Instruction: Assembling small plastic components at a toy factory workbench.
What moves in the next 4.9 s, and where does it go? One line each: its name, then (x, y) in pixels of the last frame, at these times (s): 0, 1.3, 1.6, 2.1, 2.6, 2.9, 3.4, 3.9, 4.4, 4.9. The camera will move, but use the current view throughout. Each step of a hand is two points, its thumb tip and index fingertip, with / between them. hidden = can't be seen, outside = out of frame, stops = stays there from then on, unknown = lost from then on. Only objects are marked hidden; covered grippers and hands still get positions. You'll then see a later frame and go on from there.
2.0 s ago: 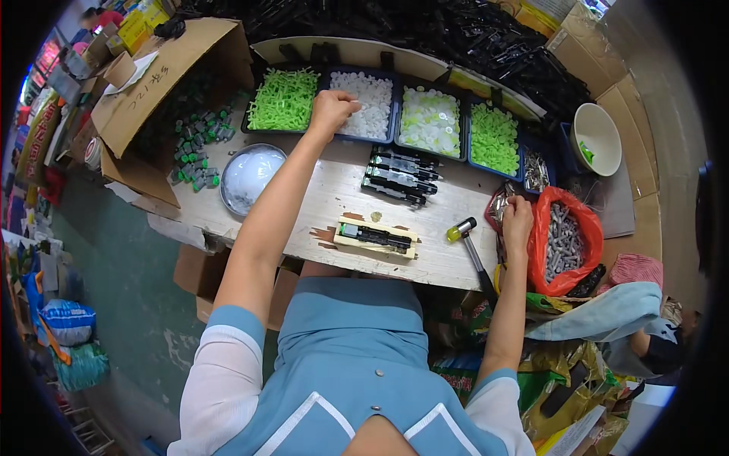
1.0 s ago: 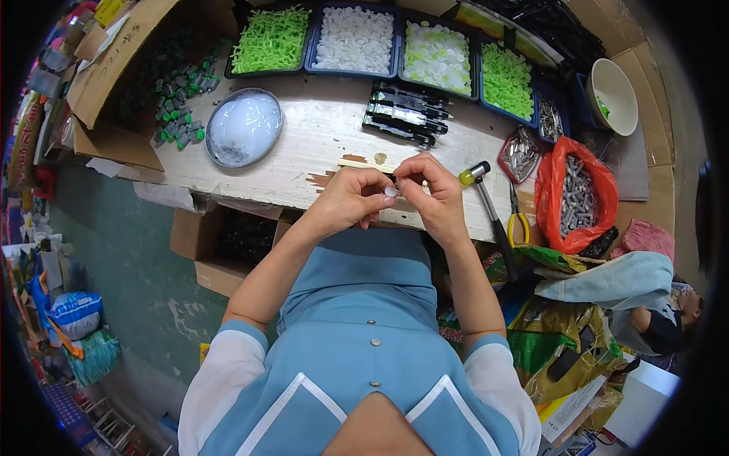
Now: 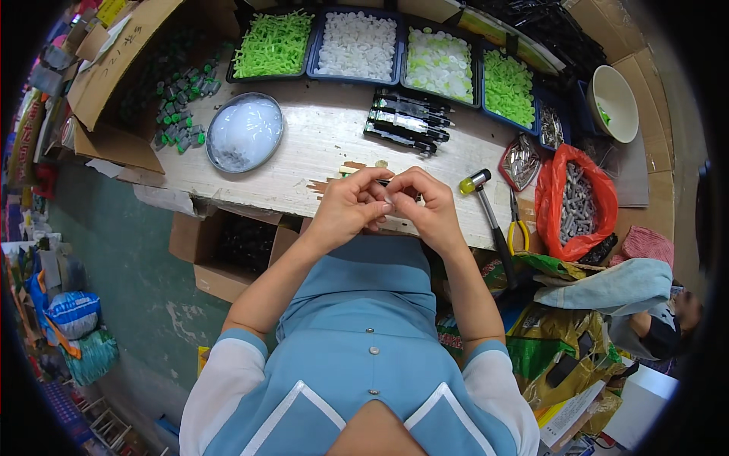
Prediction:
small white plastic gear: (387, 199) (366, 178) hidden hidden hidden hidden hidden hidden hidden hidden
thin white plastic gear: hidden hidden hidden hidden hidden hidden (419, 75) (407, 189) (393, 194) (382, 179)
thin metal axle pin: hidden hidden hidden hidden hidden hidden (507, 161) (415, 182) (400, 188) (384, 178)
left hand: (391, 207)/(394, 188) (361, 183)/(364, 170) (362, 184)/(363, 172) (390, 139)/(386, 132) (403, 77)/(408, 75) (400, 76)/(407, 79) (416, 82)/(422, 79) (405, 191)/(413, 184) (390, 196)/(397, 189) (374, 181)/(378, 179)
right hand: (395, 197)/(392, 193) (378, 183)/(378, 180) (378, 185)/(374, 179) (516, 168)/(518, 162) (522, 173)/(521, 170) (525, 171)/(524, 167) (512, 158)/(511, 156) (421, 178)/(422, 178) (408, 179)/(409, 178) (392, 183)/(391, 176)

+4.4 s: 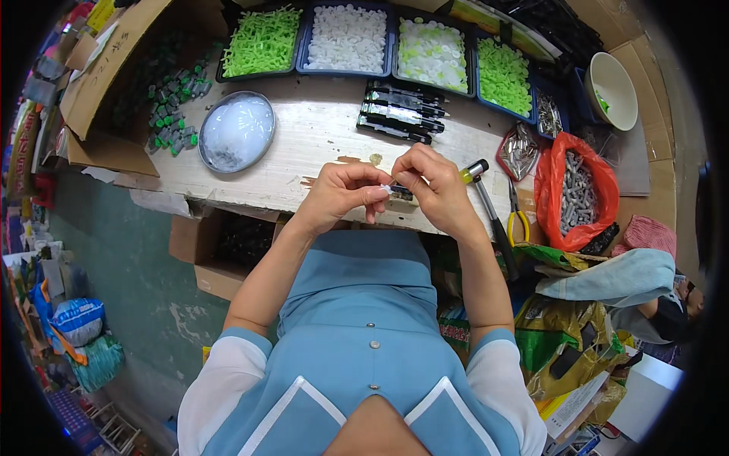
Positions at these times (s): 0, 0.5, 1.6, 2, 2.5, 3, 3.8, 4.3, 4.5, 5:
thin white plastic gear: (386, 188) (375, 173) hidden hidden hidden hidden hidden hidden hidden hidden
small green plastic gear: hidden hidden hidden hidden hidden (461, 140) (409, 182) (388, 173) (389, 173) (376, 179)
thin metal axle pin: (393, 181) (377, 172) hidden hidden hidden hidden hidden hidden hidden hidden
thin metal axle pin: hidden hidden hidden hidden hidden (489, 157) (413, 177) (394, 176) (391, 174) hidden
left hand: (383, 190)/(391, 183) (367, 176)/(371, 173) (366, 187)/(368, 175) (476, 105)/(473, 101) (485, 86)/(489, 86) (463, 145)/(467, 137) (397, 178)/(411, 177) (373, 170)/(391, 169) (376, 171)/(392, 168) (367, 187)/(368, 178)
right hand: (401, 172)/(402, 171) (385, 177)/(384, 170) (419, 175)/(416, 168) (511, 161)/(513, 156) (511, 157)/(511, 153) (493, 160)/(495, 156) (427, 185)/(417, 174) (403, 185)/(403, 174) (399, 183)/(399, 175) (388, 184)/(389, 181)

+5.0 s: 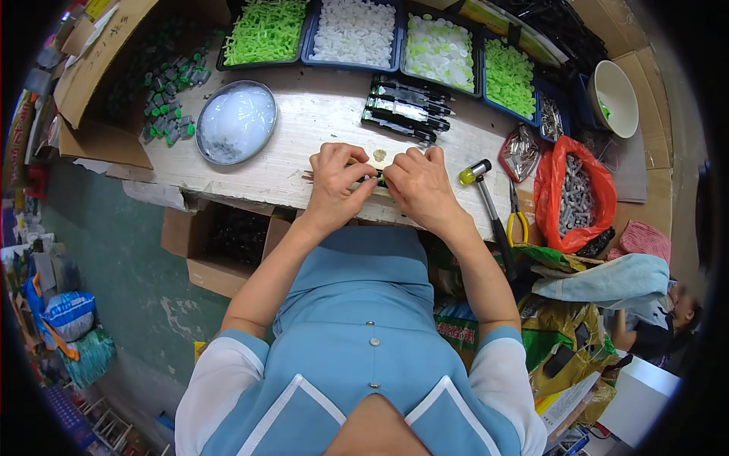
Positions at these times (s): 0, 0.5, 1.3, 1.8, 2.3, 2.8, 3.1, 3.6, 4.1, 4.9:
green plastic plunger rod: hidden hidden hidden hidden hidden hidden (272, 19) (250, 27) (213, 143) (223, 143)
small gray plastic cylinder: hidden hidden hidden hidden hidden hidden hidden hidden (565, 180) (485, 180)
left hand: (370, 183)/(371, 174) (372, 183)/(374, 176) (382, 187)/(382, 180) (287, 37)/(285, 28) (280, 33)/(281, 27) (283, 32)/(285, 30) (269, 20)/(273, 17) (249, 31)/(252, 24) (211, 148)/(212, 138) (217, 151)/(216, 141)
right hand: (391, 180)/(393, 178) (395, 181)/(393, 180) (558, 198)/(563, 190) (560, 202)/(563, 200) (563, 211)/(563, 206) (562, 211)/(564, 202) (563, 208)/(567, 199) (558, 209)/(558, 201) (563, 182)/(567, 169) (477, 189)/(481, 174)

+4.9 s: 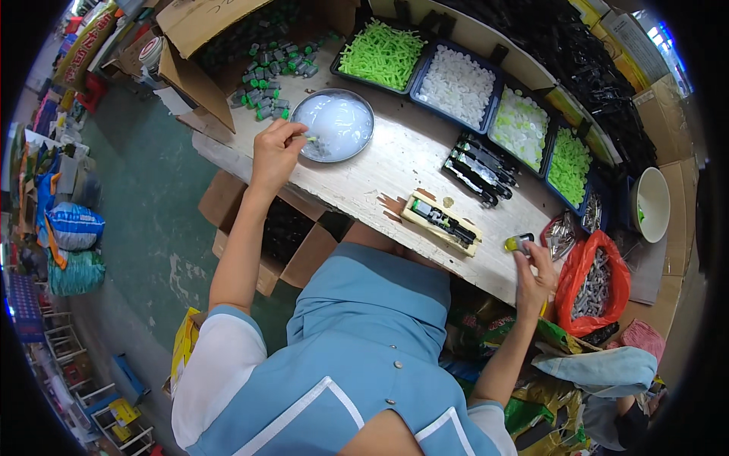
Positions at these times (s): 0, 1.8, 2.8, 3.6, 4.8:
green plastic plunger rod: (311, 139) (459, 230) stops
small gray plastic cylinder: (525, 249) (466, 234) stops
left hand: (303, 144)/(306, 134) (440, 231)/(444, 226) (434, 226)/(442, 212) (434, 224)/(439, 222) (430, 229)/(433, 225)
right hand: (516, 255)/(524, 243) (462, 243)/(463, 232) (467, 242)/(467, 232) (474, 248)/(467, 241) (610, 114)/(605, 115)

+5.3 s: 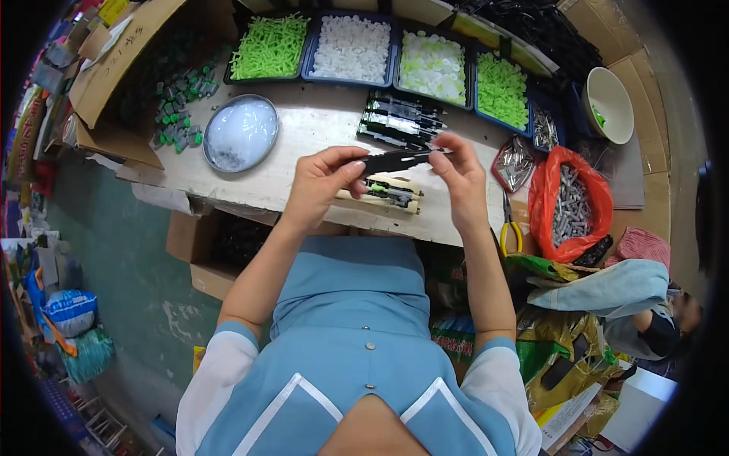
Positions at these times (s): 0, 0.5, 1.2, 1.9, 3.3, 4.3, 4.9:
mallet with yellow and black head: (480, 217) (480, 217) (480, 217) (477, 216) (439, 221) (417, 175) (407, 191)
black toy casing cover: (391, 162) (364, 186) (368, 188) (381, 191) (384, 190) (380, 190) (369, 187)
left hand: (361, 167)/(369, 156) (346, 197)/(348, 168) (341, 197)/(356, 177) (345, 194)/(372, 190) (354, 197)/(371, 188) (349, 205)/(366, 186) (369, 227)/(381, 211)
right hand: (429, 158)/(431, 141) (379, 200)/(378, 178) (391, 196)/(393, 176) (473, 209)/(477, 197) (421, 207)/(427, 197) (398, 160)/(402, 159) (379, 173)/(387, 174)

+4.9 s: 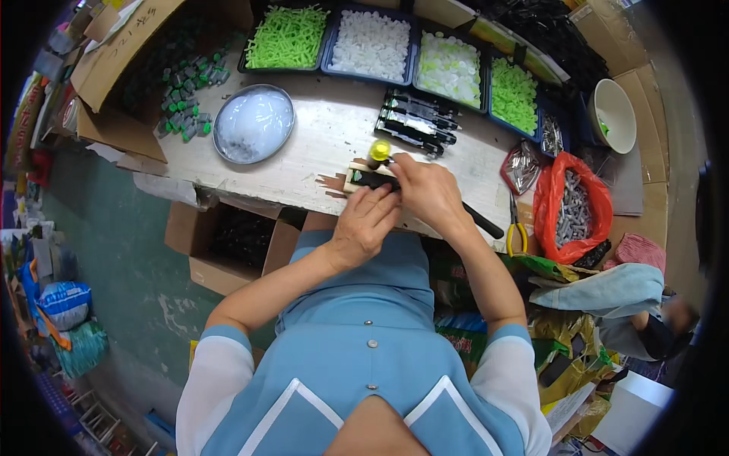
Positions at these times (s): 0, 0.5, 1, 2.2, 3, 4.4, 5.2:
mallet with yellow and black head: (426, 185) (487, 212) stops
black toy casing half with mechanism: (382, 184) (406, 167) (409, 147) stops
black toy casing cover: (382, 180) (404, 166) (407, 151) stops
black toy casing half: hidden hidden hidden (407, 172) (391, 176) (372, 179) (388, 192)
gray toy part with green cap: hidden hidden hidden hidden (210, 121) (361, 177) (354, 183)
left hand: (384, 220)/(397, 204) (390, 172)/(399, 165) (370, 147)/(372, 141) (221, 132)/(213, 120) (204, 129)/(203, 123) (363, 173)/(359, 170) (363, 58)/(362, 55)
right hand: (397, 166)/(404, 168) (487, 197)/(490, 186) (480, 14)/(479, 6) (433, 166)/(423, 158) (368, 200)/(367, 171) (384, 181)/(385, 179) (526, 172)/(525, 170)

